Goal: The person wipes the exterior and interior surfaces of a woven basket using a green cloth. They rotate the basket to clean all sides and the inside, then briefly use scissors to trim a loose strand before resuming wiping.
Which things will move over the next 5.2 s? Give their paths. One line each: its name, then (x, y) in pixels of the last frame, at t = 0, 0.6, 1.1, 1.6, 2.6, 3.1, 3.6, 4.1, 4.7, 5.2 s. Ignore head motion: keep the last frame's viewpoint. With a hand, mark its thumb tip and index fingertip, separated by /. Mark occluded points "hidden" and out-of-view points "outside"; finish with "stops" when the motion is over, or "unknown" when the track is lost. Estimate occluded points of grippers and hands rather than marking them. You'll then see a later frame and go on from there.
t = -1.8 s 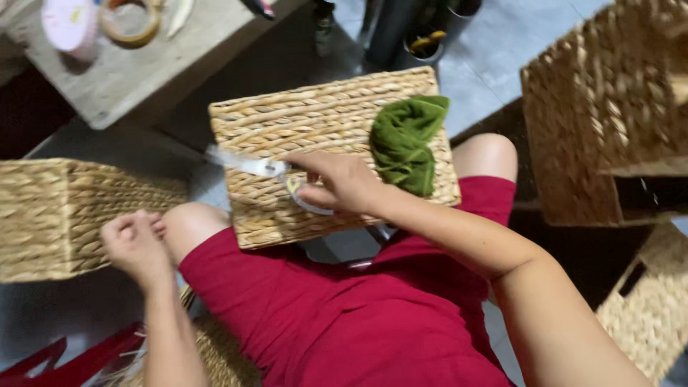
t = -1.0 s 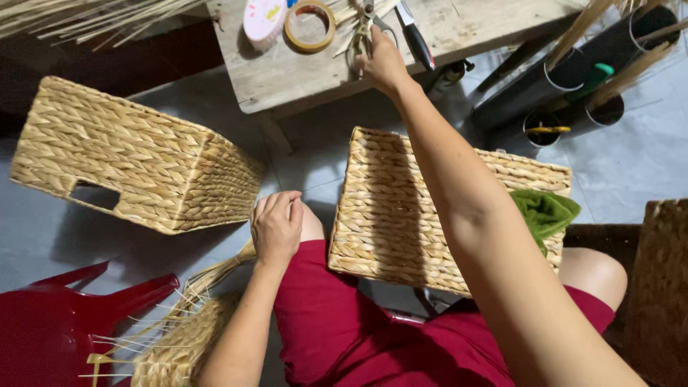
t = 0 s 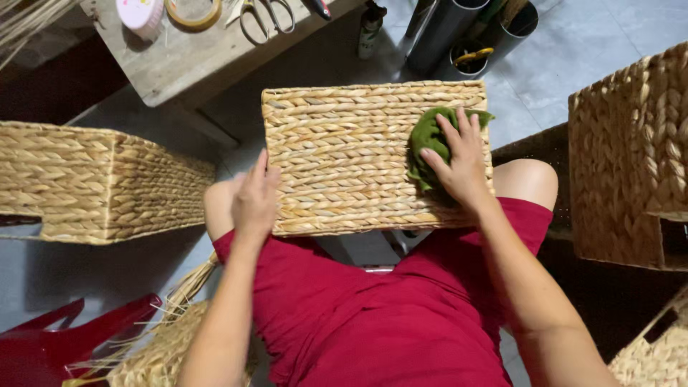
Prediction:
green cloth: (439, 142) (312, 140) (362, 145) (364, 137) (376, 140) (372, 126) (312, 123) (391, 125) (432, 120) (281, 125)
right hand: (427, 151)/(442, 116) (321, 140)/(307, 117) (343, 160)/(353, 125) (374, 137)/(374, 119) (371, 88)/(374, 110) (373, 150)/(369, 111) (322, 140)/(307, 114) (384, 143)/(381, 121) (438, 138)/(431, 110) (280, 151)/(261, 125)

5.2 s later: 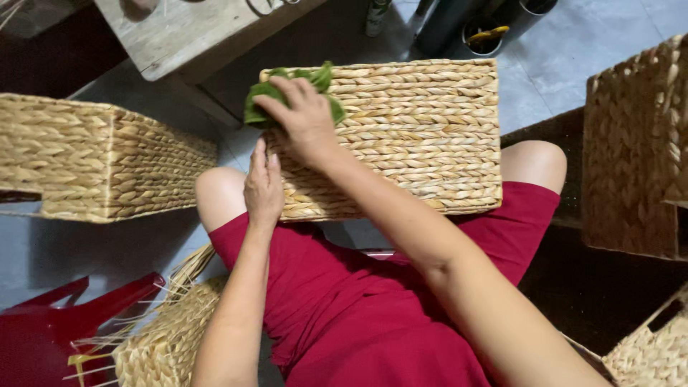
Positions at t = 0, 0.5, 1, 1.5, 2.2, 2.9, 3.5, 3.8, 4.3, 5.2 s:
green cloth: (288, 97) (473, 113) (303, 149) (436, 161) (475, 163) (364, 160) (331, 163) (343, 143) (405, 132) (422, 100)
rectangular woven basket: (383, 139) (384, 138) (383, 138) (385, 138) (387, 138) (363, 140) (359, 133) (361, 136) (369, 140) (382, 142)
right hand: (288, 126)/(267, 96) (478, 142)/(474, 116) (309, 203)/(292, 174) (416, 209)/(408, 181) (461, 214)/(456, 182) (359, 203)/(352, 187) (298, 215)/(285, 185) (342, 186)/(332, 169) (367, 159)/(364, 133) (383, 126)/(383, 98)

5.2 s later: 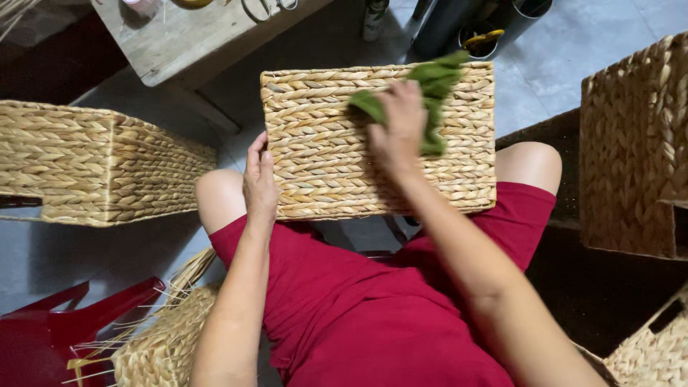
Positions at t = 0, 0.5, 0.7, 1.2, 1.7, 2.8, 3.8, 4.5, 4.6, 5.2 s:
green cloth: (419, 99) (372, 82) (469, 80) (455, 123) (427, 115) (368, 151) (323, 169) (448, 148) (410, 132) (456, 116)
right hand: (381, 125)/(380, 97) (368, 117)/(365, 97) (458, 126)/(459, 101) (483, 135)/(492, 97) (433, 133)/(433, 112) (371, 198)/(365, 172) (335, 212)/(323, 189) (456, 169)/(457, 145) (405, 169)/(402, 145) (476, 123)/(477, 97)

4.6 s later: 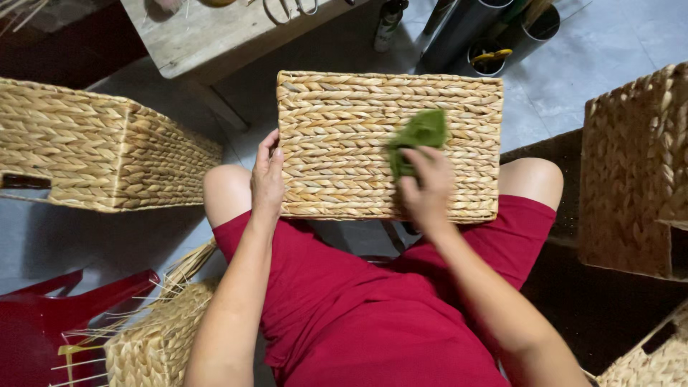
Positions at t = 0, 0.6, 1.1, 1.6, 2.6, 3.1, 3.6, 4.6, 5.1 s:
green cloth: (417, 141) (462, 128) (389, 103) (467, 165) (524, 131) (535, 161) (542, 163) (468, 121) (336, 134)
rectangular woven basket: (389, 146) (386, 147) (385, 148) (382, 150) (384, 152) (395, 147) (393, 173) (395, 169) (397, 161)
left hand: (280, 150)/(281, 133) (281, 150)/(281, 133) (277, 149)/(277, 133) (276, 151)/(275, 136) (278, 96)/(302, 103) (249, 103)/(287, 92) (230, 118)/(263, 113) (261, 137)/(275, 129) (247, 126)/(274, 115)
right hand: (410, 177)/(409, 153) (481, 136)/(483, 112) (370, 120)/(368, 96) (474, 187)/(477, 156) (531, 127)/(540, 116) (538, 138)/(529, 116) (550, 157)/(543, 134) (468, 156)/(467, 125) (335, 178)/(323, 151)

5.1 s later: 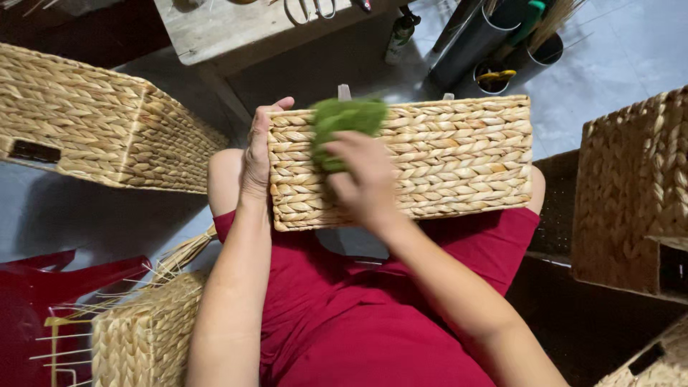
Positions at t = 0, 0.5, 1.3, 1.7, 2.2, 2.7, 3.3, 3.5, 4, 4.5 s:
green cloth: (344, 129) (484, 144) (396, 171) (443, 165) (377, 164) (409, 122) (500, 134) (505, 126) (296, 134) (499, 154)
left hand: (259, 114)/(286, 108) (268, 115)/(280, 108) (273, 120)/(283, 115) (273, 122)/(286, 117) (277, 120)/(290, 114) (271, 121)/(286, 110) (265, 124)/(279, 118) (263, 123)/(280, 116) (254, 121)/(272, 114) (266, 122)/(281, 116)
right hand: (339, 172)/(331, 144) (496, 161)/(500, 126) (414, 210)/(406, 178) (431, 197)/(434, 173) (398, 191)/(390, 162) (394, 161)/(387, 133) (515, 137)/(525, 104) (473, 156)/(508, 120) (294, 188)/(280, 151) (498, 173)/(504, 149)

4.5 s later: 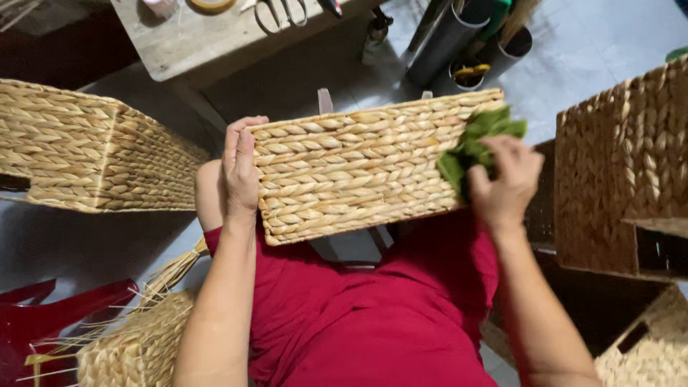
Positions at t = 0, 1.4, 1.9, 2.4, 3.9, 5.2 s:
green cloth: (477, 148) (278, 140) (445, 123) (318, 148) (356, 153) (294, 156)
right hand: (478, 167)/(482, 143) (299, 189)/(283, 159) (435, 147)/(438, 122) (341, 172)/(333, 141) (352, 200)/(346, 176) (326, 204)/(305, 173)

